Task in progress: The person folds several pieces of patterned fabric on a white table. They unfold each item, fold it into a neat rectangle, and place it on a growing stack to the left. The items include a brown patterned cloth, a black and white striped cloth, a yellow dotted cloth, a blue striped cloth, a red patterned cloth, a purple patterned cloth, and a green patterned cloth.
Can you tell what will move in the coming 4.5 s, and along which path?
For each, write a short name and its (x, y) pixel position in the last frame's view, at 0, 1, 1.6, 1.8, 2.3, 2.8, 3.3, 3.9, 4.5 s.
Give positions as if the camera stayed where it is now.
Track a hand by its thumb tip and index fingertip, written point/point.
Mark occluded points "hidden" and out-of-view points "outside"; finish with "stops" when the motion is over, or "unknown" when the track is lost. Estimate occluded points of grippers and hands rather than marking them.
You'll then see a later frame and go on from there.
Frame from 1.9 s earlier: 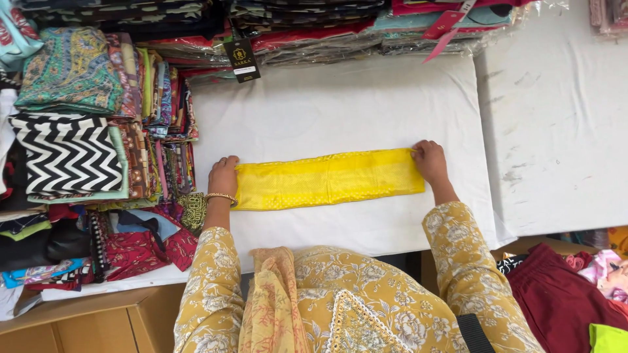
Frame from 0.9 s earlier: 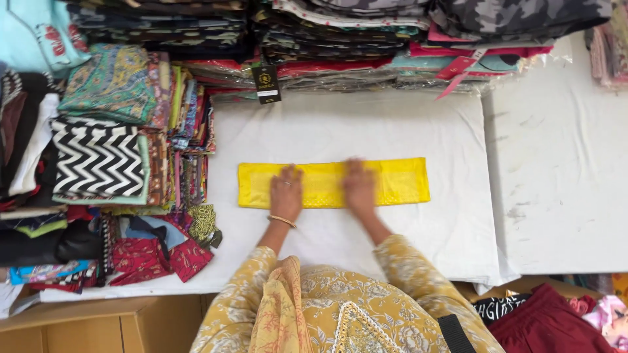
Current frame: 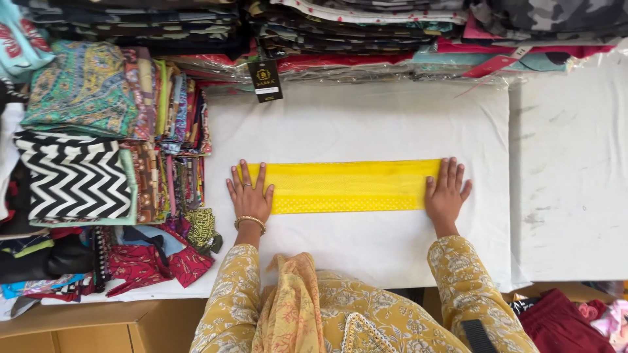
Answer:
yellow dotted cloth: (345, 186) (297, 196) (307, 197) (339, 192) (301, 201) (303, 202) (287, 196) (132, 167) (68, 184)
left hand: (272, 185)/(263, 163) (256, 222)/(243, 204) (272, 215)/(264, 198) (268, 215)/(264, 199) (275, 222)/(277, 212) (296, 215)/(300, 206) (309, 196)/(304, 185) (171, 182)/(134, 163) (139, 207)/(75, 199)
right hand: (432, 176)/(445, 159) (318, 177)/(333, 162) (363, 186)/(374, 180) (388, 189)/(393, 186) (308, 187)/(315, 184) (325, 198)/(323, 186) (305, 201)/(302, 197) (330, 231)/(332, 202) (330, 231)/(333, 202)

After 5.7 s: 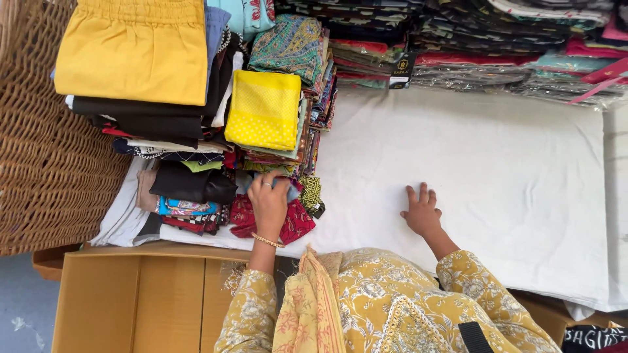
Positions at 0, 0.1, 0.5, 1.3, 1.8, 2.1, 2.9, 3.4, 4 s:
blue striped cloth: (270, 185) (288, 184) (396, 195) (368, 186) (376, 181) (431, 174) (427, 170) (431, 166) (431, 175)
left hand: (286, 188)/(287, 184) (301, 175)/(299, 173) (417, 165)/(418, 163) (360, 215)/(354, 210) (372, 215)/(366, 200) (348, 156)/(348, 152) (390, 186)/(385, 173) (334, 184)/(335, 168) (331, 182)/(325, 180)
right hand: (402, 213)/(409, 186) (399, 214)/(406, 188) (381, 220)/(374, 200) (380, 235)/(378, 216) (381, 210)/(379, 210) (528, 166)/(517, 159) (470, 185)/(476, 174) (508, 173)/(522, 165) (521, 222)/(527, 222)

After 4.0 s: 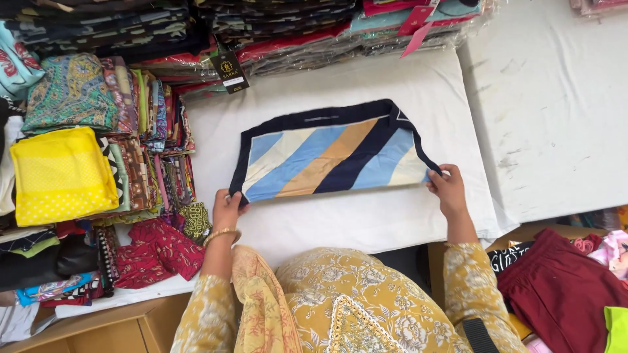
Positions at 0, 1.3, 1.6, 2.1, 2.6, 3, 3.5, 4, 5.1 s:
blue striped cloth: (332, 155) (324, 194) (315, 176) (319, 167) (319, 167) (324, 164) (322, 178) (318, 165) (321, 162)
left hand: (239, 194)/(235, 192) (239, 169)/(235, 166) (226, 154)/(220, 147) (260, 185)/(245, 164) (272, 223)/(269, 203) (248, 219)/(248, 212) (232, 226)/(231, 220) (225, 167)/(222, 164) (238, 159)/(237, 154)
right hand: (431, 172)/(438, 168) (398, 143)/(407, 138) (391, 127)/(397, 122) (382, 142)/(391, 123) (385, 186)/(388, 170) (415, 187)/(430, 184) (426, 191)/(427, 186) (414, 132)/(405, 132) (400, 146)/(400, 136)

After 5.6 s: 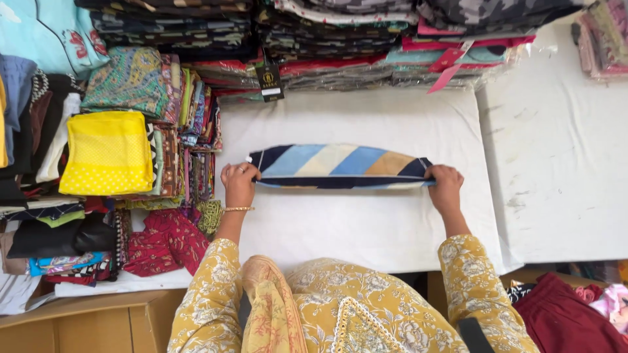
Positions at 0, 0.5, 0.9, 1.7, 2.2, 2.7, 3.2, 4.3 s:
blue striped cloth: (339, 167) (341, 194) (339, 195) (295, 213) (306, 203) (289, 203) (284, 201) (109, 154)
left hand: (249, 179)/(258, 177) (254, 213)/(264, 213) (249, 225)/(263, 219) (261, 227)/(266, 218) (283, 220)/(287, 200) (271, 203)/(267, 182) (275, 200)/(264, 194) (90, 159)/(89, 136)
right hand: (432, 180)/(428, 174) (439, 208)/(429, 203) (419, 188)/(425, 191) (265, 221)/(269, 213) (345, 200)/(355, 197) (316, 192)/(323, 190) (331, 202)/(336, 192) (317, 229)/(321, 200)

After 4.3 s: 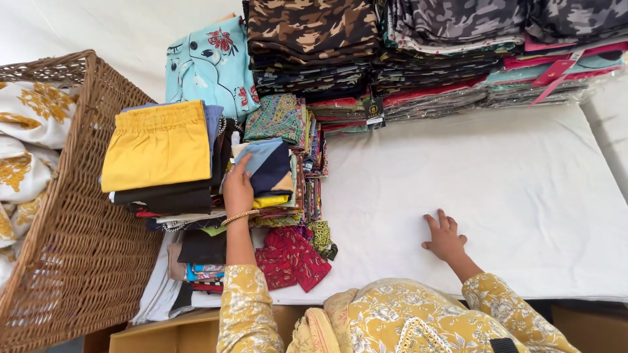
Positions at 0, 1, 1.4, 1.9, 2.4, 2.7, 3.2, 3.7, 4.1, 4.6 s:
red patterned cloth: (302, 259) (302, 259) (302, 259) (302, 259) (325, 246) (383, 216) (391, 228) (404, 225) (400, 215) (413, 214)
left hand: (247, 173)/(249, 155) (290, 167)/(277, 147) (285, 171)/(272, 150) (301, 230)/(296, 232) (311, 229)/(307, 230) (403, 235)/(398, 234) (349, 211)/(351, 213) (381, 205)/(385, 206) (425, 240)/(416, 230) (398, 229)/(406, 220)
right hand: (423, 246)/(426, 217) (428, 245)/(430, 216) (427, 244)/(428, 214) (429, 244)/(431, 214) (423, 250)/(426, 218) (405, 243)/(405, 217) (466, 217)/(462, 222) (418, 235)/(414, 235) (425, 238)/(417, 227) (453, 223)/(452, 221)

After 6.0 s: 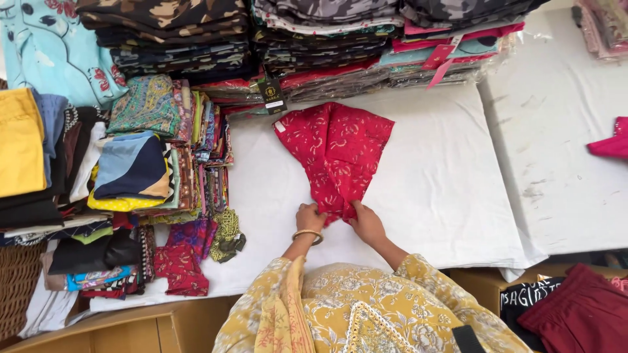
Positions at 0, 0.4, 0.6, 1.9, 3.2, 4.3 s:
red patterned cloth: (335, 155) (338, 177) (341, 196) (332, 164) (326, 185) (326, 185)
left hand: (326, 215)/(318, 213) (279, 235)/(271, 232) (281, 268)/(275, 256) (273, 176)/(269, 166) (296, 200)/(272, 182) (339, 230)/(328, 193)
right hand: (350, 220)/(353, 201) (415, 227)/(414, 213) (418, 254)/(414, 239) (393, 164)/(398, 161) (395, 187)/(410, 169) (356, 208)/(357, 191)

